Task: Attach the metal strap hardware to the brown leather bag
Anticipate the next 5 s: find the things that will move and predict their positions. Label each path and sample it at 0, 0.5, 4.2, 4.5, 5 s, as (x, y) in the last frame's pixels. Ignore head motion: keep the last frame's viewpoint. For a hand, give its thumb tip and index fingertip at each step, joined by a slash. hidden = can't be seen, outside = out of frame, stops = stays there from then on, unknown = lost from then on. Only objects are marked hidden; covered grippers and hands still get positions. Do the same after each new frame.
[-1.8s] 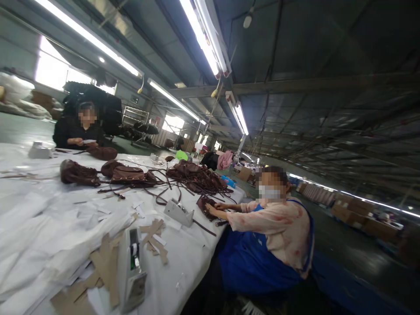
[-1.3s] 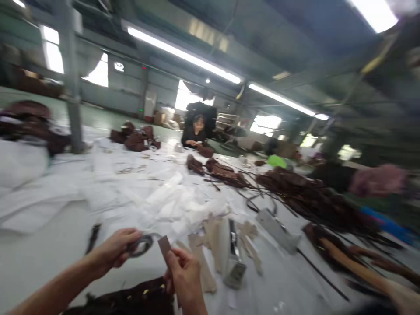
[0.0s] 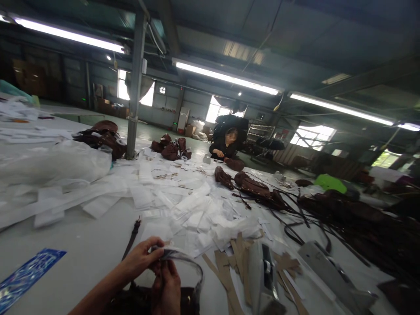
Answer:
coiled strap in white wrapping: (163, 256) (171, 252) (164, 258) (165, 266) hidden
left hand: (166, 249)/(164, 248) (170, 252)/(170, 255) unknown
right hand: (164, 258)/(163, 256) (165, 253)/(158, 261) (170, 258)/(165, 248) (173, 269)/(163, 246) unknown

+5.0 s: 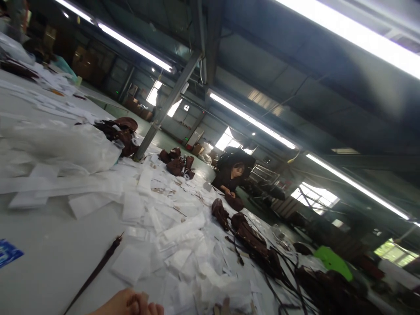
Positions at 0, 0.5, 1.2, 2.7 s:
coiled strap in white wrapping: hidden hidden (140, 299) (132, 304)
left hand: (149, 304)/outside (149, 309)/(139, 313) (142, 296)/(137, 293) (141, 282)/(132, 296)

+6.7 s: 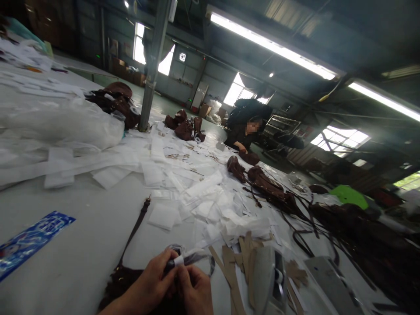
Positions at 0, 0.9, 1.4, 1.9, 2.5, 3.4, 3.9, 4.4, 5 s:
brown leather bag: (125, 287) (125, 287) (125, 287) (125, 287) (125, 287) (125, 287) (174, 304) outside (139, 314)
coiled strap in white wrapping: (176, 261) (185, 257) (183, 258) (170, 271) (196, 227) (185, 231) (179, 268) hidden hidden
short brown strap with metal buckle: (142, 213) (142, 213) (142, 213) (142, 213) (145, 209) (149, 204) (150, 227) (150, 227) (142, 220)
small piece of clear tape: (179, 261) (186, 256) (183, 258) hidden hidden hidden hidden hidden hidden
left hand: (180, 265)/(180, 265) (185, 254)/(185, 246) (180, 255)/(180, 249) (177, 260)/(179, 253) (144, 223)/(143, 209) (143, 213)/(141, 205) outside outside (142, 219)/(136, 215)
right hand: (180, 263)/(175, 278) (187, 260)/(184, 261) (185, 262)/(187, 264) (178, 264)/(171, 263) (197, 222)/(196, 227) (189, 224)/(190, 225) (187, 261)/(181, 259) outside (180, 286)/(179, 273)

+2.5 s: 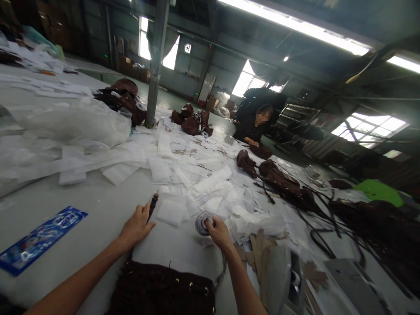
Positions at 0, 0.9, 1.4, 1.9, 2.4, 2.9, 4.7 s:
brown leather bag: (164, 291) (164, 291) (179, 307) (159, 314) (148, 310) (159, 287) hidden
coiled strap in white wrapping: (204, 224) (194, 228) (186, 268) hidden hidden hidden hidden
short brown strap with metal buckle: (152, 206) (155, 201) (154, 226) (154, 226) (149, 217) (165, 204) (173, 210)
left hand: (152, 219)/(151, 206) (150, 209)/(149, 201) outside outside (149, 216)/(145, 211) (168, 209)/(169, 217) (180, 203)/(177, 209)
right hand: (206, 219)/(205, 224) (197, 221)/(199, 222) (195, 261)/(188, 259) outside (188, 284)/(187, 271) (196, 277)/(192, 265) unknown

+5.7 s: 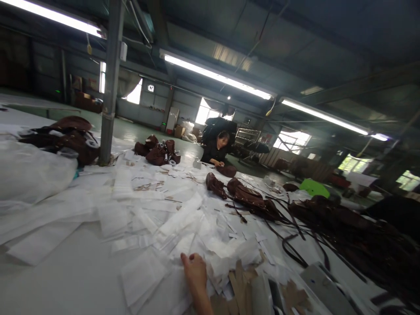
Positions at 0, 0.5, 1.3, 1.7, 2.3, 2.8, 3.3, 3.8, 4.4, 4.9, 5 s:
white protective sleeve: hidden (194, 252) (133, 311) outside outside outside outside outside outside outside outside
right hand: (188, 255)/(188, 259) (193, 250)/(191, 254) outside outside outside outside outside outside outside outside outside

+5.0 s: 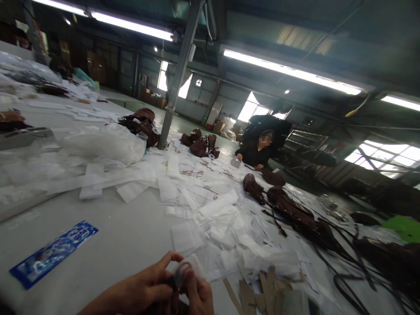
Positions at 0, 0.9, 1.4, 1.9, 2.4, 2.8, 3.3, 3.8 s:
short brown strap with metal buckle: (178, 276) (181, 255) (191, 250) (180, 258) (176, 259) (176, 269) (174, 265) (168, 270)
white protective sleeve: (183, 273) (189, 248) (203, 243) (195, 242) (188, 245) (184, 247) (182, 251) (179, 254)
left hand: (172, 291)/(185, 263) (174, 262)/(174, 268) (175, 263)/(174, 263) (165, 265)/(169, 269) (165, 272)/(165, 282) (171, 276)/(169, 287) (161, 294)/(167, 282) (153, 281)/(162, 267)
right hand: (191, 268)/(178, 287) (187, 252)/(181, 259) (190, 248)/(188, 261) (179, 251)/(178, 261) (177, 253)/(177, 259) (182, 246)/(176, 254) (170, 264)/(164, 269) (163, 280)/(162, 277)

